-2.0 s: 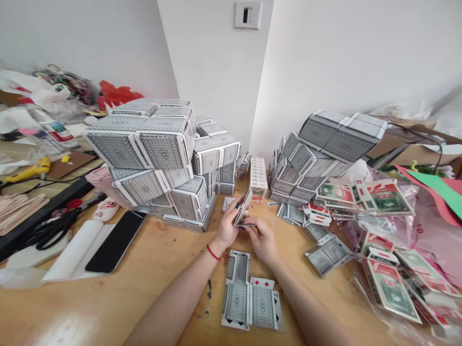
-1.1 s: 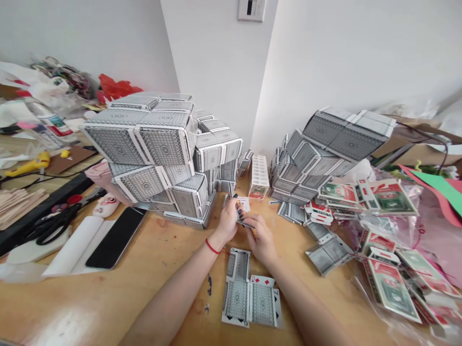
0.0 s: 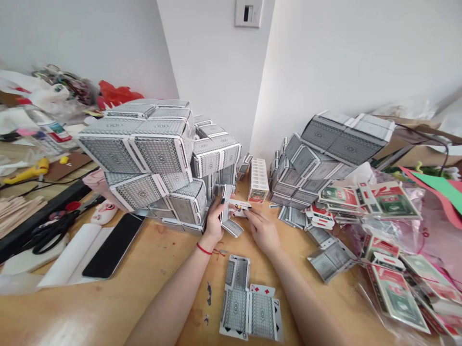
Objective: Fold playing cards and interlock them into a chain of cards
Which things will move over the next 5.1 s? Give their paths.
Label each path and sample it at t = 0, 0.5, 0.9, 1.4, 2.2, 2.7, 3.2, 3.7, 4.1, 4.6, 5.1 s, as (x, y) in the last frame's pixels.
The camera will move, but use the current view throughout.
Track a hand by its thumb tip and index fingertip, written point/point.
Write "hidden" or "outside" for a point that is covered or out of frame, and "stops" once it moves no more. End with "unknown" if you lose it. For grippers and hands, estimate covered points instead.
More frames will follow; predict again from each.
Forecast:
chain of folded gray-backed cards: (227, 213) (226, 209) (227, 207) (229, 204) (231, 207) (231, 208) (233, 210) (232, 210) (235, 213) (240, 214) (244, 216)
joker playing card: (240, 207) (260, 215) (262, 212) (264, 217) (259, 219) (262, 219) (258, 220) (258, 221) (257, 223) stops
left hand: (227, 203)/(232, 195) (227, 210)/(228, 195) (226, 199)/(232, 194) (239, 209)/(236, 200) (234, 207)/(234, 201) (232, 207)/(234, 200) (231, 210)/(235, 204) (234, 208)/(236, 202) (234, 207)/(236, 199) (237, 214)/(240, 203) (242, 219)/(246, 205)
right hand: (252, 222)/(243, 211) (272, 218)/(271, 217) (270, 221)/(270, 219) (271, 221)/(271, 212) (264, 223)/(263, 223) (265, 222)/(265, 223) (264, 226)/(264, 226) (262, 222)/(262, 225) (262, 224)/(264, 230) (261, 224)/(260, 235) (259, 225)/(259, 240)

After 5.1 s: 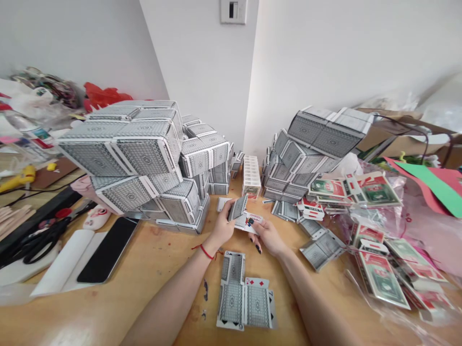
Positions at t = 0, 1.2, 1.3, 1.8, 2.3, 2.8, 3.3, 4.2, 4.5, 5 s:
chain of folded gray-backed cards: (238, 213) (230, 214) (229, 214) (230, 214) (230, 216) (227, 209) (227, 208) (228, 209) (231, 213) (236, 215)
joker playing card: (250, 222) (248, 227) (248, 227) (247, 224) (246, 222) (242, 209) (242, 208) (242, 211) (242, 217) (241, 218)
folded gray-backed card: (288, 210) (288, 210) (288, 210) (282, 211) (284, 207) (255, 215) (263, 209) (256, 216) (254, 222) (252, 222)
left hand: (236, 217)/(239, 202) (229, 210)/(234, 202) (229, 210)/(235, 203) (231, 212)/(235, 210) (232, 211)/(234, 209) (230, 210)/(226, 198) (229, 210)/(227, 199) (230, 210)/(230, 204) (228, 210)/(231, 206) (233, 217)/(234, 204)
right hand: (251, 222)/(252, 235) (280, 213)/(280, 207) (281, 214)/(279, 208) (278, 212)/(281, 208) (288, 212)/(291, 202) (264, 219)/(261, 210) (266, 211)/(267, 208) (257, 219)/(259, 205) (255, 223)/(251, 211) (252, 222)/(250, 212)

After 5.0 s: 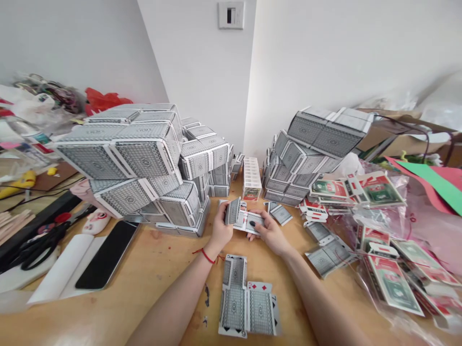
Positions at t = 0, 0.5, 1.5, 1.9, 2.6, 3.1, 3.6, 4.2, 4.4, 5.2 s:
chain of folded gray-backed cards: (237, 217) (233, 218) (231, 220) (233, 228) (238, 231) (240, 232) (240, 231) (241, 230) (241, 230) (236, 229)
folded gray-backed card: (253, 224) (250, 221) (247, 229) (244, 245) stops
face playing card: (238, 205) (238, 205) (249, 206) (257, 207) (266, 208) (266, 209) (262, 211) (260, 214) (258, 215) (252, 209)
left hand: (234, 219)/(235, 206) (229, 210)/(231, 209) (222, 207)/(231, 204) (228, 209)/(238, 210) (238, 218)/(242, 208) (241, 221)/(243, 209) (241, 223)/(243, 209) (243, 225)/(244, 210) (243, 225)/(244, 210) (232, 212)/(238, 205)
right hand: (253, 224)/(251, 214) (268, 211)/(260, 208) (257, 219)/(262, 201) (264, 214)/(267, 206) (290, 207)/(275, 207) (289, 209)/(272, 209) (284, 214)/(262, 210) (275, 216)/(258, 214) (271, 217)/(255, 216) (263, 211)/(252, 209)

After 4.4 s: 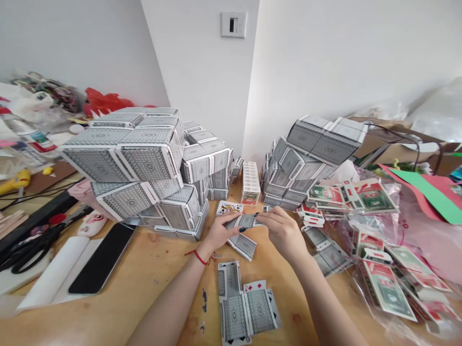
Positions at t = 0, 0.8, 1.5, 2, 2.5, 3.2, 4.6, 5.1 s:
chain of folded gray-backed cards: (240, 235) (235, 233) (235, 240) (235, 240) (233, 243) (232, 245) (246, 239) (238, 245)
folded gray-backed card: (247, 248) (246, 249) (241, 260) (242, 259) (237, 266) (231, 267) (247, 248) (237, 268)
face playing card: (258, 220) (252, 214) (252, 225) (250, 221) (248, 217) (245, 220) hidden (246, 220)
left hand: (242, 229)/(243, 214) (231, 216)/(238, 209) (235, 219)/(244, 216) (238, 222)/(244, 224) (236, 219)/(244, 222) (232, 215)/(239, 220) (243, 224)/(250, 221) (247, 228)/(248, 214)
right hand: (270, 222)/(254, 220) (263, 216)/(251, 213) (255, 225)/(250, 214) (254, 225)/(250, 215) (264, 213)/(249, 207) (253, 218)/(248, 214) (255, 226)/(254, 229) (260, 218)/(254, 218)

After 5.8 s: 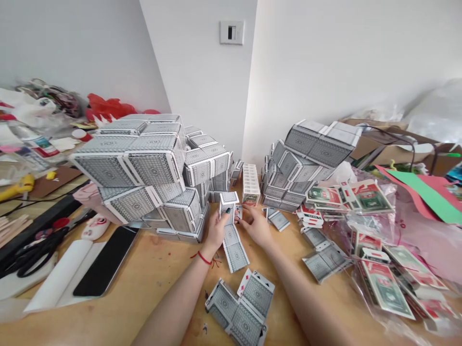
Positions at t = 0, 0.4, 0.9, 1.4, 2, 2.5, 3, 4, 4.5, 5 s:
chain of folded gray-backed cards: (232, 234) (231, 234) (233, 227) (232, 218) (234, 219) (237, 221) (240, 223) (245, 225) (249, 228) (242, 221)
folded gray-backed card: (237, 258) (236, 256) (247, 244) (250, 228) (252, 228) (252, 230) (254, 231) stops
face playing card: (230, 198) (229, 197) (221, 193) (214, 192) (217, 193) (221, 196) (226, 198) (239, 207) (246, 210) (222, 198)
face playing card: (239, 211) (241, 213) (256, 214) (278, 235) (273, 238) (271, 238) stops
left hand: (230, 213)/(235, 212) (230, 214)/(234, 210) (229, 223)/(225, 203) (230, 221)/(221, 201) (231, 224)/(221, 202) (234, 224)/(224, 203) (235, 225)/(227, 205) (237, 227)/(229, 203) (240, 229)/(234, 205) (241, 223)/(232, 204)
right hand: (242, 221)/(243, 206) (244, 222)/(245, 208) (265, 222)/(268, 211) (285, 240)/(286, 234) (279, 244)/(278, 235) (275, 242)/(273, 235) (275, 241)/(273, 235) (271, 238)/(270, 232) (269, 237)/(266, 229) (268, 235)/(266, 230)

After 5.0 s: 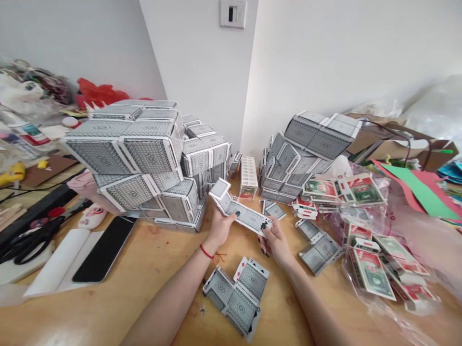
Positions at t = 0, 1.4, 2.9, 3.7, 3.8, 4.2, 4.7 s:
chain of folded gray-backed cards: (239, 211) (229, 205) (228, 216) (235, 234) (235, 235) (241, 234) (234, 242)
folded gray-backed card: (254, 221) (245, 216) (244, 224) (245, 248) (246, 249) (257, 244) (253, 256)
face playing card: (219, 189) (207, 194) (208, 188) (240, 197) (245, 200) (237, 204) (237, 208)
face playing card: (266, 226) (254, 221) (254, 225) (254, 252) (254, 253) (267, 246) (265, 255)
folded gray-backed card: (275, 210) (275, 210) (276, 211) (260, 215) (258, 216) (260, 214) (259, 221)
left hand: (238, 214)/(230, 196) (242, 217)/(242, 210) (224, 204)/(228, 202) (234, 211)/(237, 201) (236, 211)/(240, 201) (238, 215)/(235, 196) (235, 214)/(236, 206)
right hand: (264, 225)/(263, 221) (254, 219)/(252, 225) (268, 214)/(267, 227) (256, 220)/(262, 206) (255, 221)/(258, 207) (255, 220)/(261, 209) (255, 220)/(256, 218)

